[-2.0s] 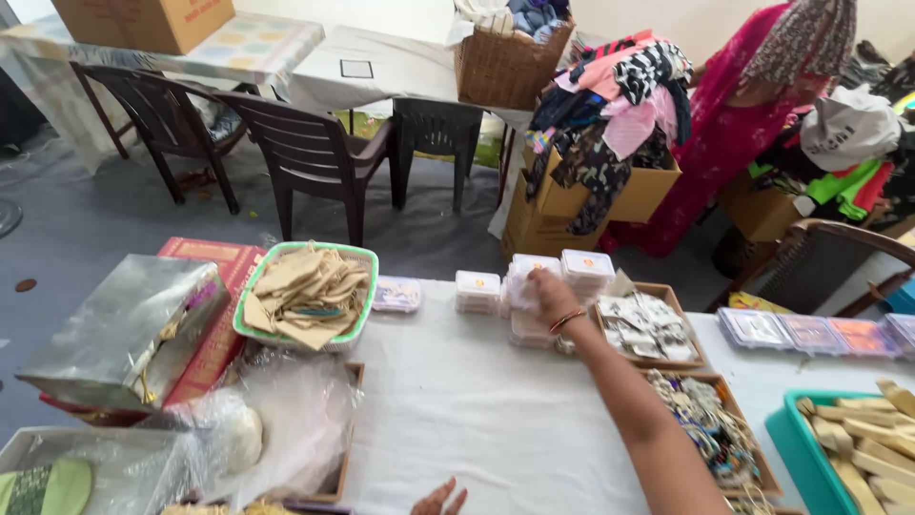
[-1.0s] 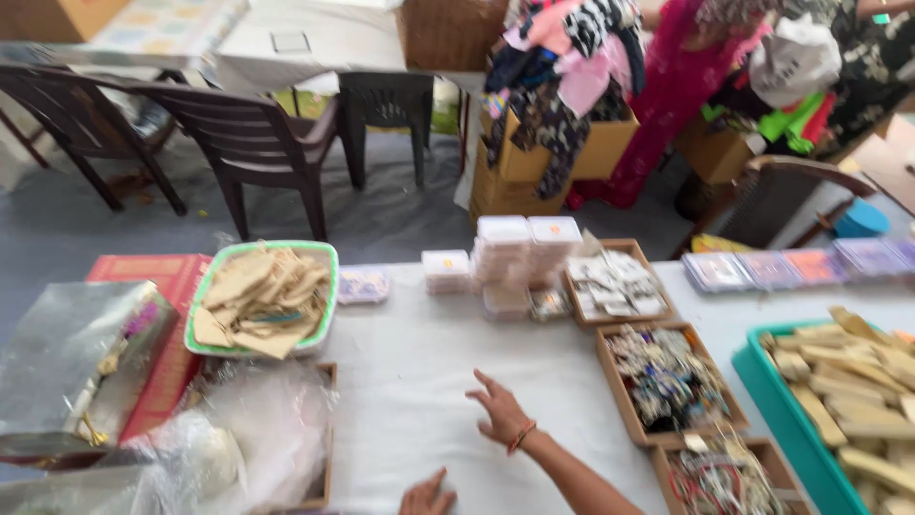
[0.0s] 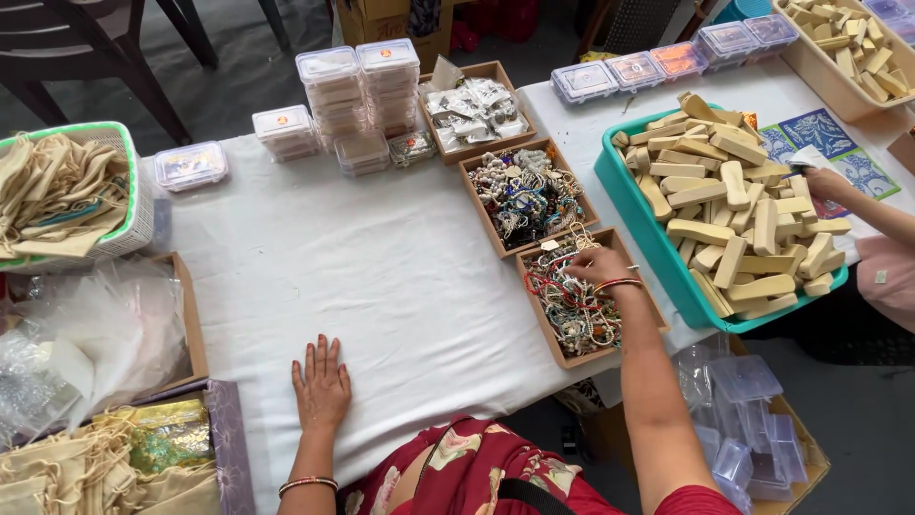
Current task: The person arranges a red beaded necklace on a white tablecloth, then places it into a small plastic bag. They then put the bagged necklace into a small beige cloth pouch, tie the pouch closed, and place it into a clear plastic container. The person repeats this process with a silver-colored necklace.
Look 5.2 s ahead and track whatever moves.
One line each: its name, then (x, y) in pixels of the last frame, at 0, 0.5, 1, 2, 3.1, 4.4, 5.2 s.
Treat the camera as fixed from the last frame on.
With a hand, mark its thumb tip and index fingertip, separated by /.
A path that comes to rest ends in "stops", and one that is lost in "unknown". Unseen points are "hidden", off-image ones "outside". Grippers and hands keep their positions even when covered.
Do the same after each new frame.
red beaded necklace: (559, 286) (522, 248) (384, 311) (363, 312) (356, 323) (368, 309) (373, 303)
white beaded necklace: hidden (543, 278) (439, 307) (571, 269) hidden hidden hidden
left hand: (344, 366)/(334, 337) (342, 366)/(333, 340) (332, 369)/(302, 346) (319, 325)/(308, 317) (343, 348)/(330, 338) (341, 347)/(325, 326) (343, 348)/(322, 321)
right hand: (565, 271)/(575, 266) (521, 247)/(524, 244) (442, 267)/(451, 245) (541, 301)/(555, 269) (388, 303)/(388, 288) (375, 308)/(370, 276) (421, 278)/(426, 255)

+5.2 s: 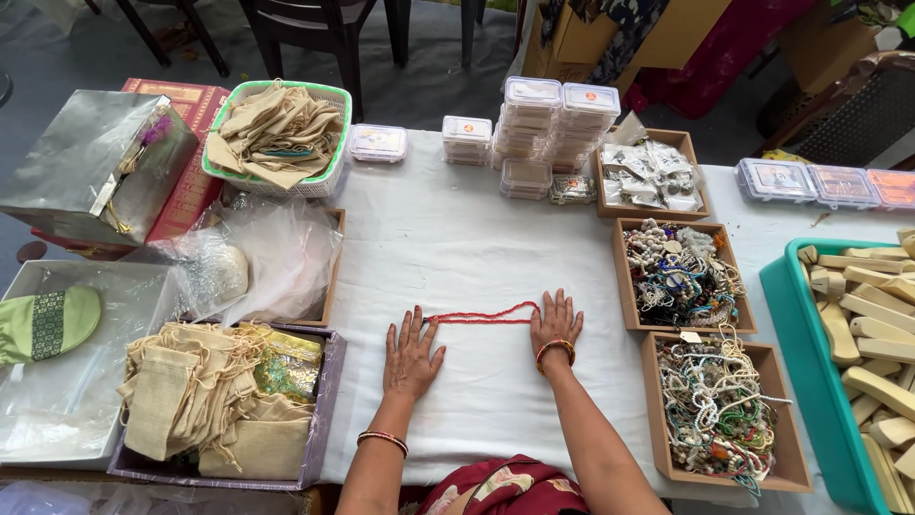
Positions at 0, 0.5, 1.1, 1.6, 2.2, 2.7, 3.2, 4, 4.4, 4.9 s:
left hand: (445, 347)/(435, 315) (442, 343)/(421, 311) (427, 337)/(420, 326) (427, 337)/(418, 324) (466, 340)/(436, 302) stops
right hand: (534, 310)/(546, 290) (523, 315)/(525, 310) (537, 309)/(541, 306) (536, 309)/(537, 306) (506, 319)/(522, 291) (457, 339)/(458, 305) (543, 315)/(531, 308) (546, 316)/(538, 310) (547, 315)/(539, 309) (553, 314)/(548, 312)

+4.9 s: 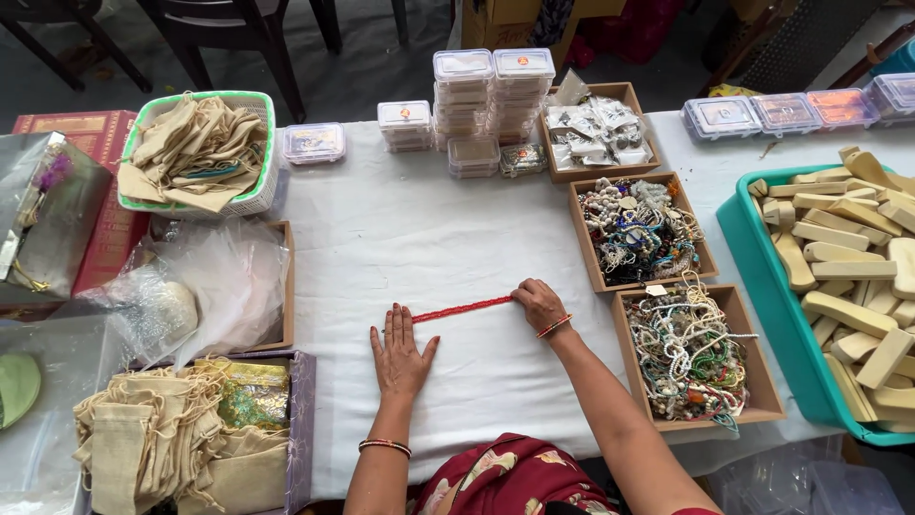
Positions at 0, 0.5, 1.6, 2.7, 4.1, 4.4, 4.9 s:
red beaded necklace: (460, 309) (473, 308) (459, 309) (441, 315) (455, 309) (458, 310) (453, 304)
left hand: (438, 338)/(405, 308) (474, 318)/(463, 293) (408, 326)/(403, 322) (405, 328)/(401, 323) (403, 329)/(399, 324) (403, 329)/(400, 324) (407, 329)/(405, 316)
right hand: (519, 294)/(514, 294) (516, 298)/(515, 295) (515, 297)/(513, 293) (479, 301)/(466, 299) (511, 296)/(505, 286) (513, 295)/(511, 288) (465, 299)/(459, 286)

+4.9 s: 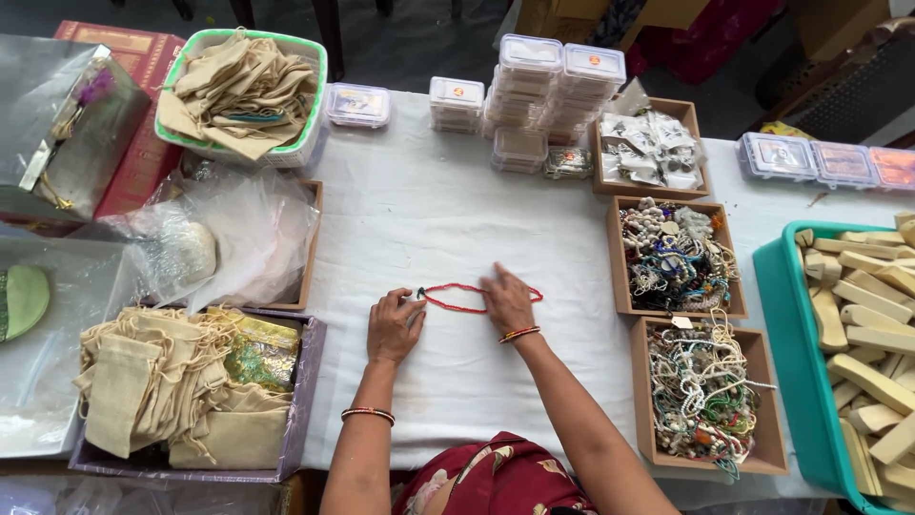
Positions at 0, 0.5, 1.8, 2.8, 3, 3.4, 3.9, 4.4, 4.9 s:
red beaded necklace: (473, 298) (463, 309) (475, 305) (474, 307) (471, 305) (457, 310) (464, 314) (477, 308) (493, 309)
left hand: (423, 315)/(423, 302) (433, 324)/(425, 323) (426, 315)/(418, 311) (422, 312)/(416, 302) (429, 316)/(426, 303) (422, 313)/(417, 312) (426, 315)/(425, 307) (443, 333)/(446, 313) (440, 322)/(441, 319)
right hand: (485, 295)/(482, 280) (453, 313)/(455, 298) (527, 303)/(530, 300) (523, 303)/(523, 292) (498, 306)/(500, 290) (478, 307)/(478, 306) (458, 338)/(454, 335) (504, 321)/(505, 313) (549, 301)/(544, 298)

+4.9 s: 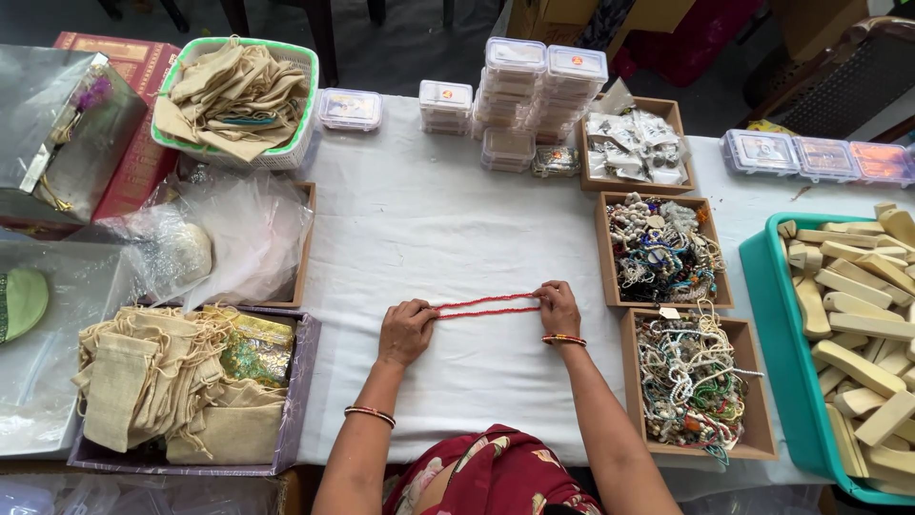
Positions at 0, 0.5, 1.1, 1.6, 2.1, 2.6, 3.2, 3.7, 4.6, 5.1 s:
red beaded necklace: (486, 305) (493, 311) (482, 309) (476, 301) (492, 300) (480, 313) (481, 313) (481, 306) (463, 310) (486, 307)
left hand: (434, 319)/(435, 316) (439, 319)/(437, 313) (422, 318)/(430, 313) (413, 308)/(417, 307) (448, 309)/(451, 310) (456, 312)/(457, 308) (424, 307)/(424, 305) (419, 305)/(417, 303) (430, 303)/(428, 305) (438, 301)/(436, 304)
right hand: (541, 296)/(536, 293) (545, 301)/(545, 293) (540, 305)/(537, 298) (538, 298)/(535, 293) (476, 314)/(476, 276) (495, 314)/(503, 320) (531, 316)/(534, 321) (542, 306)/(540, 308) (482, 310)/(486, 317) (529, 307)/(534, 316)

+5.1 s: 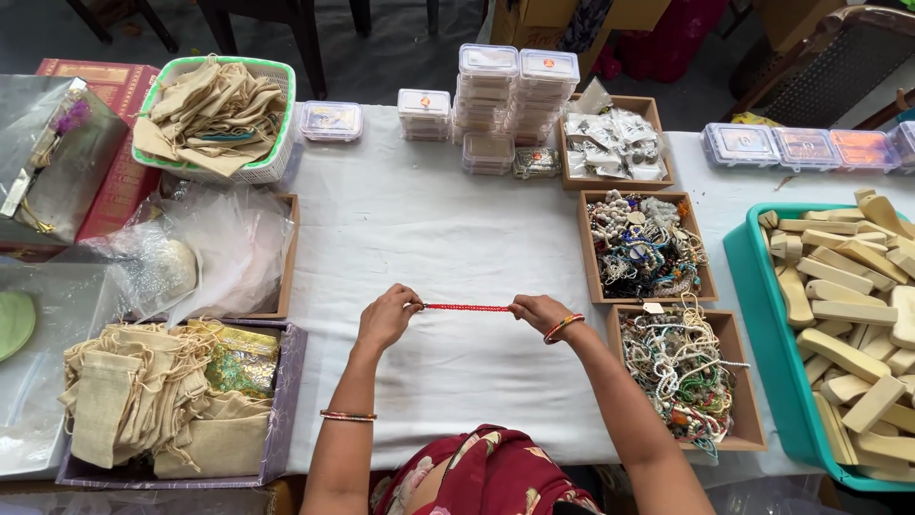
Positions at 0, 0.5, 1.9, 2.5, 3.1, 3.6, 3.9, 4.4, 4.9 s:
red beaded necklace: (467, 308) (466, 300) (480, 304) (461, 309) (469, 309) (447, 301) (464, 311) stops
left hand: (419, 304)/(418, 306) (406, 307)/(407, 311) (472, 305)/(479, 317) (458, 301)/(458, 302) (461, 304)/(471, 308) (449, 299)/(446, 292) (459, 313)/(466, 316) (464, 312)/(470, 320) (468, 312)/(469, 317)
right hand: (510, 306)/(517, 315) (523, 294)/(524, 297) (482, 296)/(485, 298) (466, 319)/(468, 317) (476, 310)/(476, 299) (458, 321)/(456, 308) (468, 311)/(467, 304) stops

